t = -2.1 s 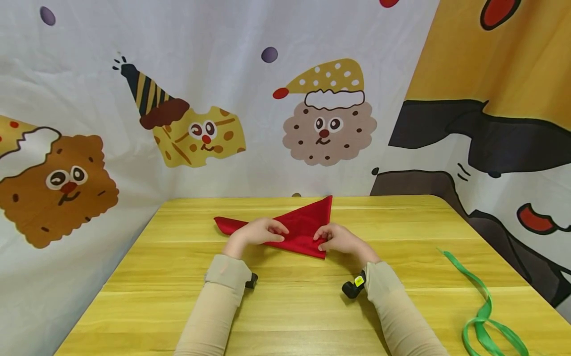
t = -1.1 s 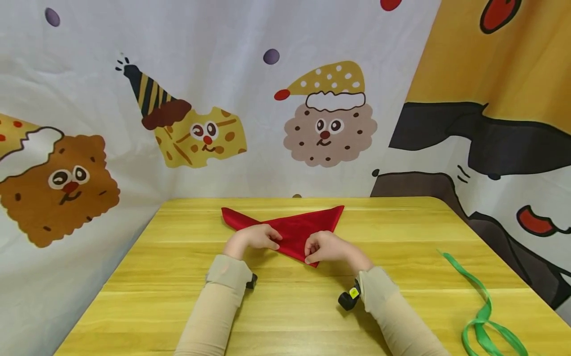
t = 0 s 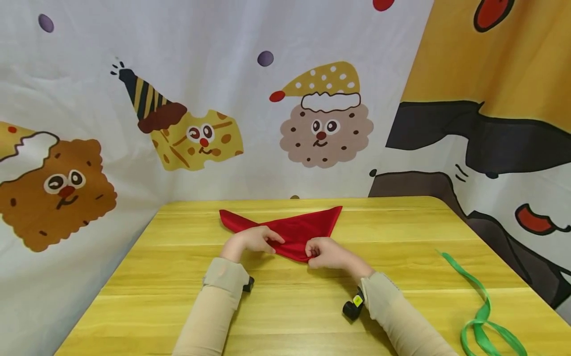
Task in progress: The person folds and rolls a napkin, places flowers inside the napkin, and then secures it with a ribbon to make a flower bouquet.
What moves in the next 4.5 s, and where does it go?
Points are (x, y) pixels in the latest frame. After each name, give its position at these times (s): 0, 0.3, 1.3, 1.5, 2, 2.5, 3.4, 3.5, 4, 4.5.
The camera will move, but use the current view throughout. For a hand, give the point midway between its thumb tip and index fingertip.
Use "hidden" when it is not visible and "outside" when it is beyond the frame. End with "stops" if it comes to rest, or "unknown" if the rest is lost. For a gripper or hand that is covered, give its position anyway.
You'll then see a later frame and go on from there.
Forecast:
left hand: (281, 249) (282, 249) (283, 251) (282, 249) (285, 241) (287, 236) (283, 235) (283, 235) (287, 248) (286, 254)
right hand: (313, 262) (314, 259) (319, 258) (320, 257) (323, 247) (325, 242) (322, 250) (321, 251) (316, 256) (309, 262)

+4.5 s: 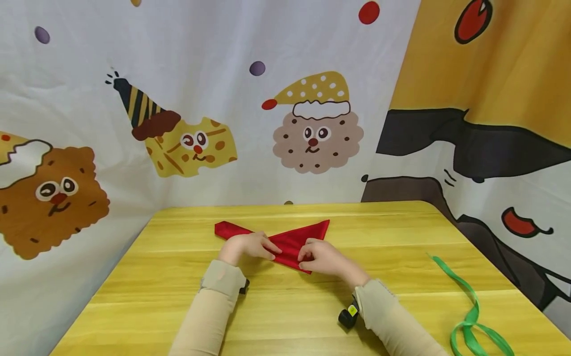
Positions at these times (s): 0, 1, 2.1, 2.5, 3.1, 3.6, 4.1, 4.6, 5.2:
left hand: (279, 258) (277, 258) (278, 258) (278, 258) (283, 255) (283, 254) (281, 251) (277, 246) (280, 235)
right hand: (302, 266) (301, 272) (306, 267) (307, 263) (308, 260) (309, 258) (310, 254) (314, 246) (319, 241)

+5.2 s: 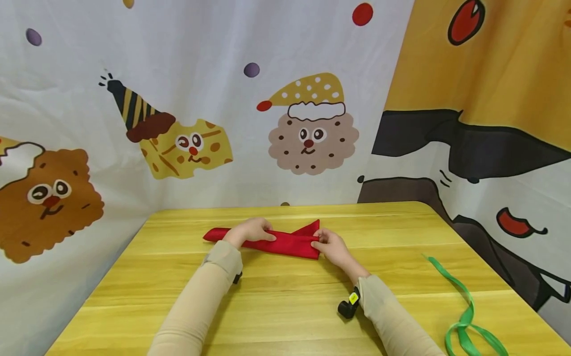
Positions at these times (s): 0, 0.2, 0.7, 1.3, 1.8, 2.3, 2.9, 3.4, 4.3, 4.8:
left hand: (275, 236) (277, 236) (278, 239) (279, 239) (282, 237) (283, 237) (283, 243) (282, 244) (282, 250) (281, 250)
right hand: (314, 242) (315, 243) (317, 244) (317, 244) (317, 244) (317, 245) (316, 252) (309, 260) (316, 254) (315, 254)

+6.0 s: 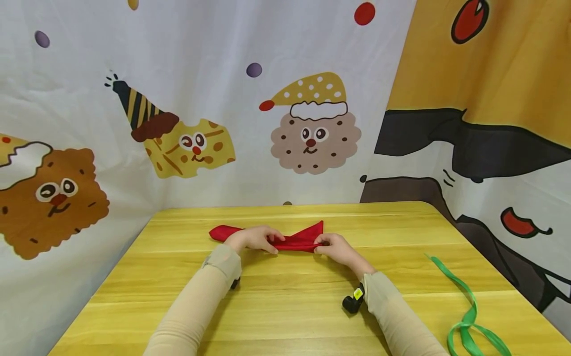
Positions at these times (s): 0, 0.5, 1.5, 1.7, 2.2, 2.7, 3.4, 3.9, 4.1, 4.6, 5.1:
left hand: (283, 248) (285, 247) (284, 246) (284, 248) (284, 249) (278, 246) (276, 238) (277, 236) (278, 236) (282, 234) (284, 242)
right hand: (316, 251) (317, 251) (317, 250) (316, 250) (317, 251) (318, 248) (320, 240) (322, 237) (321, 238) (321, 241) (319, 244)

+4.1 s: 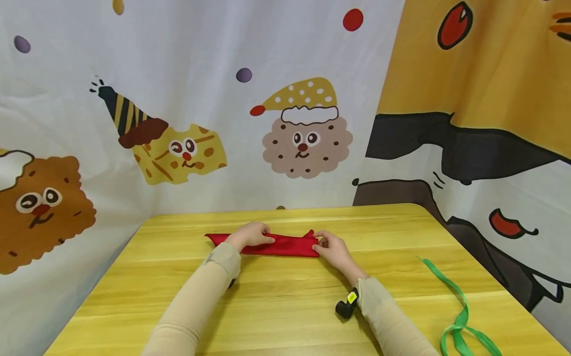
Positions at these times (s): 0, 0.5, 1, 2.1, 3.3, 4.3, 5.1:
left hand: (271, 242) (275, 239) (277, 247) (276, 251) (277, 257) (278, 247) (279, 243)
right hand: (314, 243) (314, 245) (312, 248) (310, 254) (315, 250) (319, 241) (316, 248)

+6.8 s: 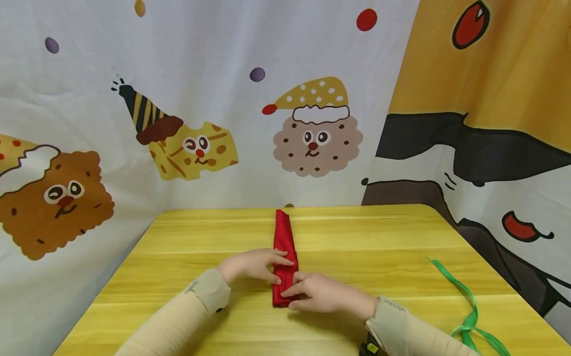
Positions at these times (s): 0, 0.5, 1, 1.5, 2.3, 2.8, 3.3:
left hand: (287, 275) (289, 280) (290, 278) (318, 243) (390, 240) (394, 256) (393, 256)
right hand: (287, 305) (291, 310) (301, 300) (358, 275) (454, 303) unknown

